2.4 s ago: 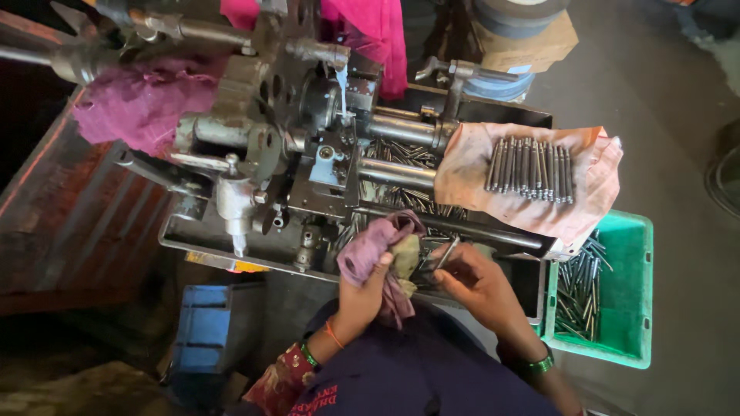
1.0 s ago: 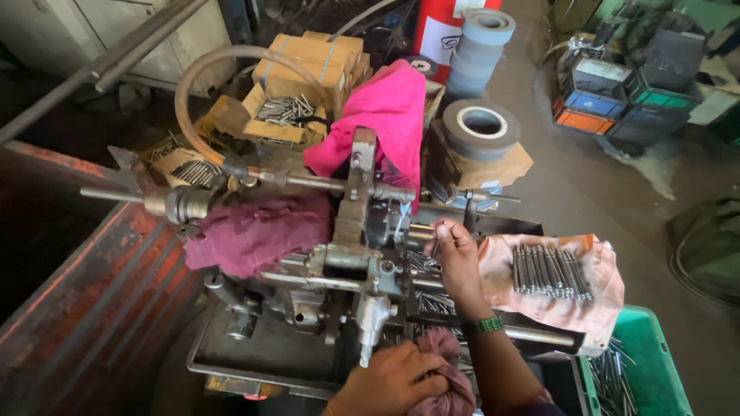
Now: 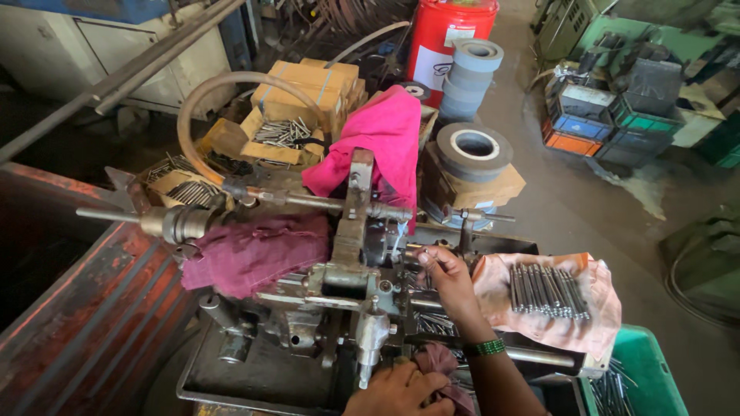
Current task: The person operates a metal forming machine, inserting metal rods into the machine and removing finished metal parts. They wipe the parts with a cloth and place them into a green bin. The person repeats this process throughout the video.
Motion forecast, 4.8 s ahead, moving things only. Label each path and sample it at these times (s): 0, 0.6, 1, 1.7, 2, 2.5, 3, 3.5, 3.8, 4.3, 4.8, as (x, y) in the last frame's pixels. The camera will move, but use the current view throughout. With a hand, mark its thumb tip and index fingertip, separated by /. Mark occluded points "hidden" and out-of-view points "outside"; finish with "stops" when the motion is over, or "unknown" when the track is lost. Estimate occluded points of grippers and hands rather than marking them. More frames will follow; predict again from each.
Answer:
mauve and olive wiping rag: (442, 372) (436, 364) (435, 366) (435, 365) (435, 365) (435, 366) (435, 372) (439, 386) (437, 387) (433, 383) (438, 397)
short steel rod: (423, 259) (414, 254) (414, 255) (415, 252) (415, 252) (416, 254) (414, 256) (401, 255) stops
left hand: (438, 413)/(441, 405) (438, 386)/(433, 379) (436, 390)/(432, 384) (438, 392)/(432, 380) (439, 393)/(433, 379) (443, 392)/(433, 381) (439, 394)/(432, 385) outside/(438, 413) outside/(435, 408) (431, 405)/(431, 392) outside
right hand: (421, 257)/(414, 257) (414, 263)/(410, 261) (416, 262)/(414, 259) (422, 258)/(418, 255) (422, 257)/(421, 253) (423, 258)/(420, 254) (421, 259)/(418, 256) (408, 261)/(409, 263) (399, 253)/(408, 259) (395, 252)/(400, 254) (403, 257)/(403, 254)

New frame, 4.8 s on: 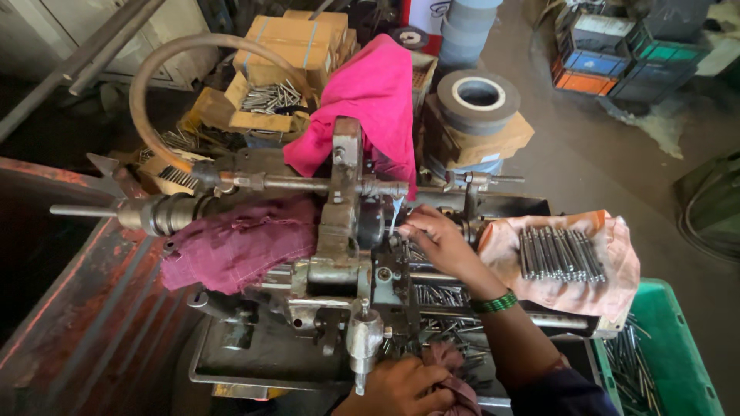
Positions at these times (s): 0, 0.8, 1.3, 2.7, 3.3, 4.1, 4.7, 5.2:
mauve and olive wiping rag: (449, 374) (447, 376) (447, 378) outside outside (345, 395) (278, 388) (282, 364)
short steel rod: (398, 230) (407, 230) (391, 229) (390, 239) (389, 244) (389, 239) (389, 235) (389, 231)
left hand: (441, 405)/(441, 395) (438, 408)/(440, 395) (438, 408)/(442, 395) outside outside (363, 400)/(362, 392) (303, 375)/(284, 346) (300, 352)/(284, 333)
right hand: (404, 232)/(404, 228) (431, 230)/(422, 224) (416, 237)/(393, 221) (427, 272)/(400, 237) (429, 270)/(399, 237) (428, 272)/(401, 238) (425, 268)/(402, 234) (420, 268)/(401, 231)

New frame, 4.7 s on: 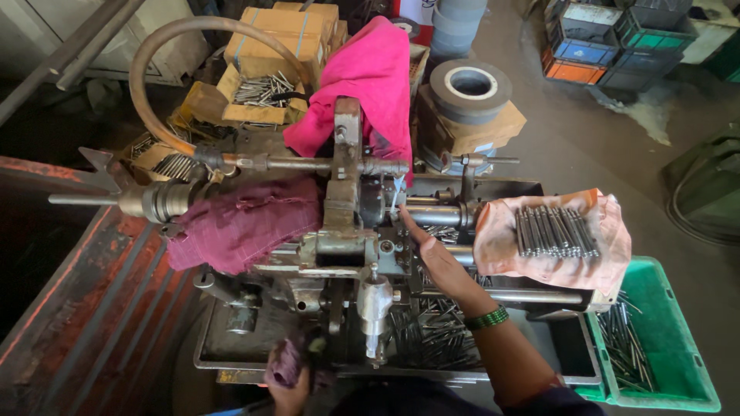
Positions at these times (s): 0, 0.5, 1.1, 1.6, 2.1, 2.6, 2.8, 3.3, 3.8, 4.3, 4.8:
mauve and olive wiping rag: (287, 363) (289, 341) (289, 360) (413, 381) (462, 363) (493, 387) (499, 394) (478, 391) (483, 380) (489, 379) (510, 371)
left hand: (311, 350)/(291, 323) (307, 329)/(290, 311) (312, 342)/(303, 322) (414, 381)/(417, 364) (463, 366)/(448, 343) (489, 385)/(471, 358) (495, 391)/(480, 366) (474, 387)/(456, 365) (481, 376)/(465, 352) (484, 374)/(465, 349) (485, 369)/(480, 340)
right hand: (428, 238)/(404, 210) (423, 238)/(403, 207) (429, 245)/(410, 209) (513, 315)/(505, 300) (655, 338)/(653, 330) (639, 284)/(633, 281) (637, 285)/(630, 281) (632, 283)/(629, 276) (620, 288)/(611, 273) (614, 286)/(610, 280) (685, 304)/(692, 303)

